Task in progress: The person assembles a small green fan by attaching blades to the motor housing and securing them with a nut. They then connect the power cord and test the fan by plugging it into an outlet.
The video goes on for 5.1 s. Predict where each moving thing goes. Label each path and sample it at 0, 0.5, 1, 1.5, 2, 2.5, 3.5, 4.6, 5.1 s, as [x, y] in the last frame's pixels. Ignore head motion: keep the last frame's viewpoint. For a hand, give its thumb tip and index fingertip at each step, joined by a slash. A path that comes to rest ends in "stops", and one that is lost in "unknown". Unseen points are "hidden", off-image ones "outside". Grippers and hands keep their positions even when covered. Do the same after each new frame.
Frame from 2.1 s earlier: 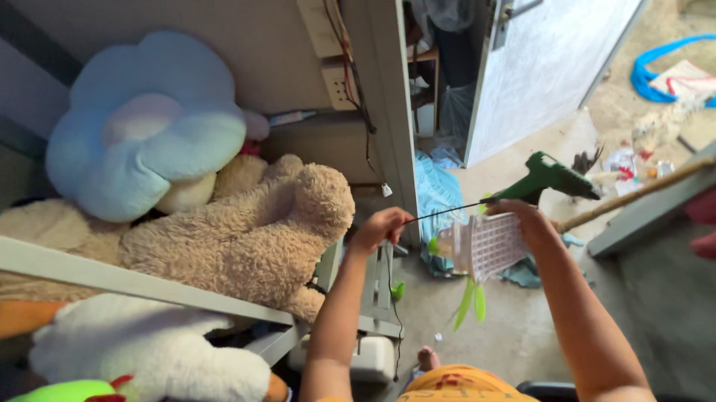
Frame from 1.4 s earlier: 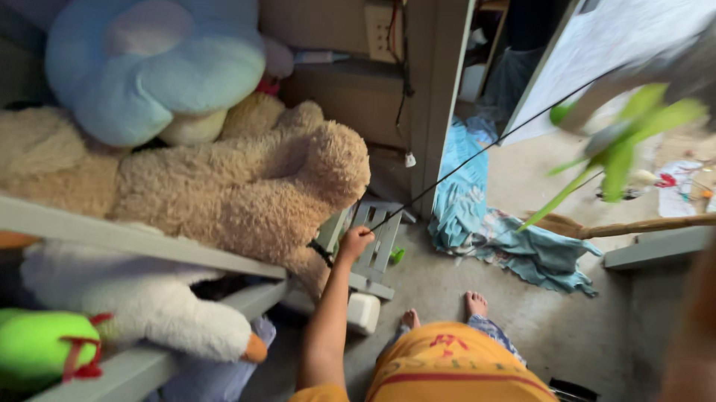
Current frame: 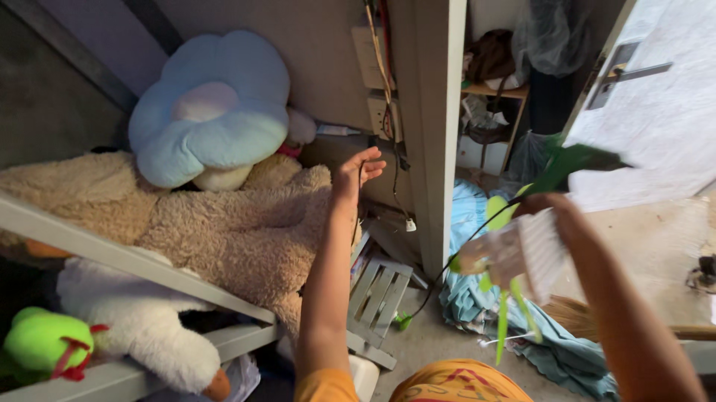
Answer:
green hot glue gun: [563, 165] [489, 189] [485, 197] [485, 196] [486, 193] [504, 194] [304, 329] outside outside
white clip fan with green blades: [512, 255] [461, 285] [460, 294] [464, 292] [467, 290] [491, 294] [461, 289] outside outside
left hand: [364, 163]/[374, 152] [370, 138]/[368, 133] [375, 130]/[374, 130] [374, 130]/[373, 129] [368, 127]/[363, 124] [489, 218]/[478, 211] [287, 355]/[334, 328] outside outside
right hand: [537, 199]/[521, 207] [468, 230]/[462, 233] [465, 237]/[458, 239] [468, 239]/[459, 245] [471, 236]/[463, 242] [490, 240]/[480, 247] [469, 232]/[459, 243] [277, 371]/[273, 384] [386, 352]/[379, 366]

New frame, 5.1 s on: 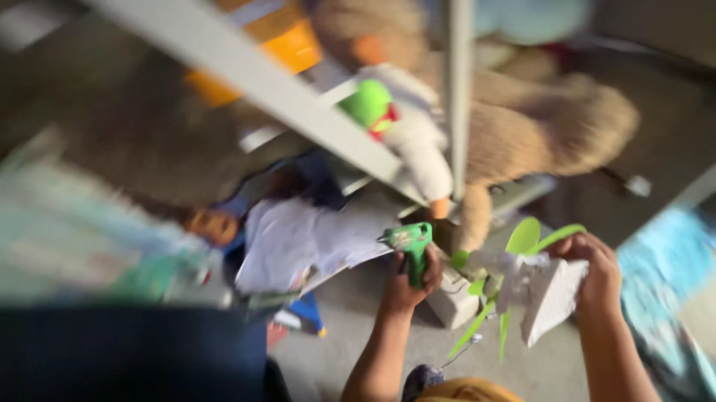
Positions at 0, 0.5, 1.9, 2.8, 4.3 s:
green hot glue gun: [412, 242] [579, 271] [581, 299] [402, 214] [371, 214]
white clip fan with green blades: [528, 290] [628, 360] outside [549, 389] [443, 308]
left hand: [392, 254]/[428, 264] [549, 300]/[559, 292] [594, 341]/[597, 308] [403, 223]/[404, 219] [377, 229]/[372, 228]
right hand: [578, 248]/[561, 258] outside outside outside/[582, 391] [489, 303]/[473, 298]

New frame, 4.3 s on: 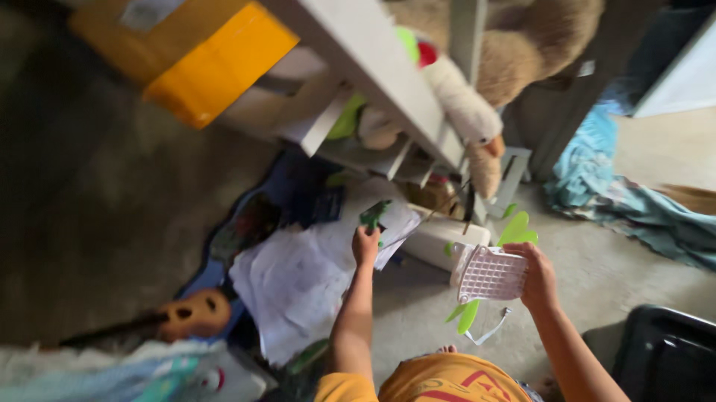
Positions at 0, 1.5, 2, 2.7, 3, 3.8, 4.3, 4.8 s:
green hot glue gun: [373, 216] [376, 242] stops
white clip fan with green blades: [489, 271] [629, 329] [701, 332] outside outside [693, 274] [671, 251] [658, 220]
small flat gray device: hidden [476, 237] [711, 362] outside [701, 347] [638, 320] [409, 179] hidden
left hand: [379, 224]/[371, 225] [467, 243]/[478, 246] [685, 373]/[680, 354] outside [675, 367]/[675, 319] [633, 352]/[610, 301] [413, 183]/[395, 189] [434, 201]/[425, 197]
right hand: [531, 246]/[512, 247] outside/[701, 334] outside outside outside outside outside [711, 203]/[697, 206]

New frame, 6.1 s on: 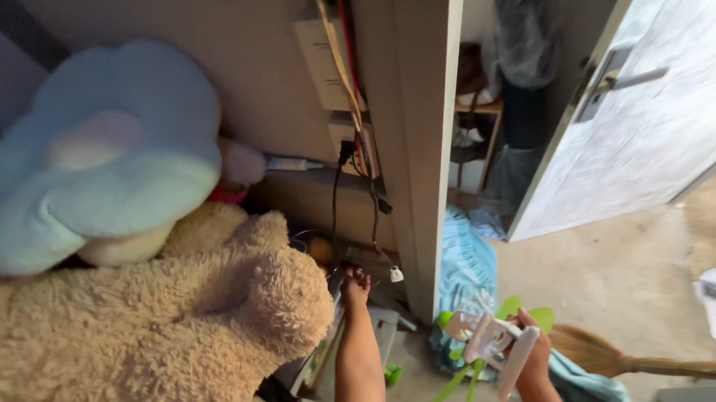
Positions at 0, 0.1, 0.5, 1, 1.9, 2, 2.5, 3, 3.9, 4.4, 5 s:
white clip fan with green blades: [492, 341] [494, 348] [507, 367] outside outside outside outside outside outside outside outside
red and black screwdriver: hidden hidden [360, 330] outside outside outside outside outside outside outside outside
left hand: [345, 247]/[355, 249] [346, 247]/[358, 250] [363, 320]/[351, 321] outside outside outside outside outside outside outside outside
right hand: [526, 314]/[516, 330] [527, 318]/[516, 332] [555, 342]/[539, 348] outside outside outside outside outside outside outside outside

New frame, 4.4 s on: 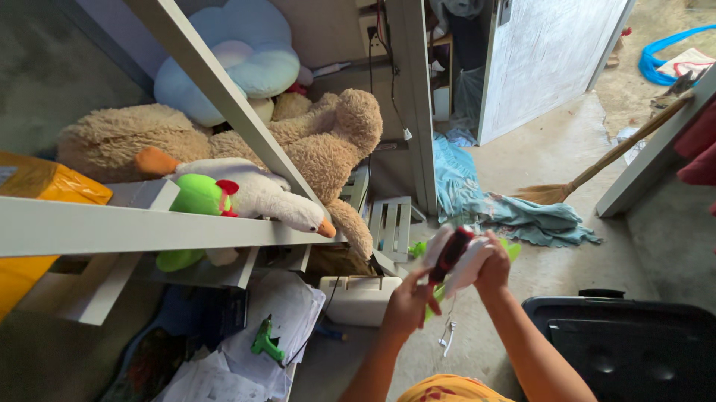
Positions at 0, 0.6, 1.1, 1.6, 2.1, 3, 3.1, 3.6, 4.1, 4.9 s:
green hot glue gun: [265, 341] [265, 341] [265, 341] [265, 341] [266, 314] [314, 309] [344, 304] [451, 273] [478, 257] [490, 264]
white clip fan with green blades: [461, 259] [452, 252] [444, 262] [397, 269] [408, 295] [466, 322] [475, 319] [529, 307] [552, 299] [550, 298]
red and black screwdriver: [446, 261] [443, 268] [416, 266] [378, 297] [390, 320] [439, 329] [447, 325] [491, 303] [512, 292] [508, 292]
left hand: [429, 286]/[434, 271] [427, 292]/[432, 264] [419, 296]/[418, 273] [299, 327]/[304, 325] [278, 317]/[274, 328] [329, 323]/[332, 316] [358, 328]/[364, 316] [458, 300]/[453, 292] [479, 284]/[475, 277] [489, 288]/[478, 269]
right hand: [492, 233]/[481, 240] [495, 231]/[469, 234] [475, 230]/[451, 237] [413, 235]/[402, 243] [426, 263]/[415, 270] [502, 299]/[482, 299] [512, 300]/[491, 300] [579, 290]/[551, 286] [614, 288]/[583, 281] [609, 283]/[577, 276]

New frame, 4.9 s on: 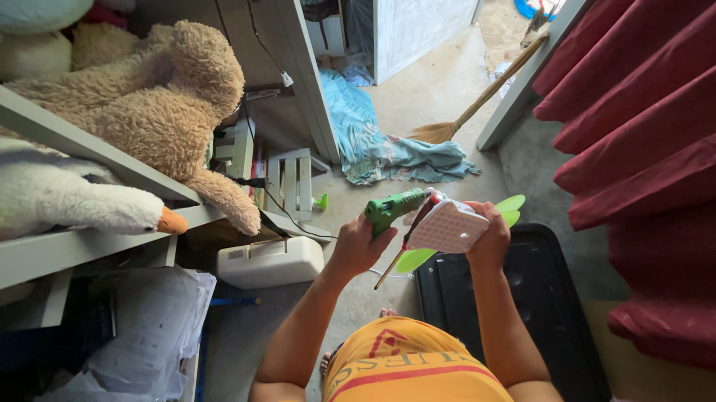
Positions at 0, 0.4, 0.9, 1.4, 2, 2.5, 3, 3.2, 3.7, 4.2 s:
green hot glue gun: [390, 210] [393, 210] [399, 212] [397, 216] [402, 218] [399, 222] [358, 223] [359, 232] [395, 243] [434, 251]
white clip fan with green blades: [447, 228] [447, 227] [447, 226] [442, 222] [445, 220] [441, 216] [440, 214] [440, 214] [445, 214] [466, 216]
red and black screwdriver: [413, 229] [412, 229] [415, 231] [411, 233] [413, 229] [410, 227] [408, 224] [409, 225] [419, 219] [432, 228]
left hand: [394, 231]/[383, 214] [395, 230]/[384, 214] [398, 232]/[385, 215] [399, 232]/[385, 216] [397, 235]/[382, 219] [391, 239]/[381, 219] [366, 239]/[365, 229] [362, 247]/[368, 233] [379, 251]/[398, 241] [385, 250]/[412, 253]
right hand: [493, 206]/[468, 204] [493, 206]/[468, 203] [495, 203]/[467, 203] [481, 204]/[469, 204] [484, 202]/[472, 201] [482, 200]/[471, 200] [477, 199]/[467, 196] [475, 198]/[467, 193] [478, 200]/[467, 194] [498, 201]/[489, 193]

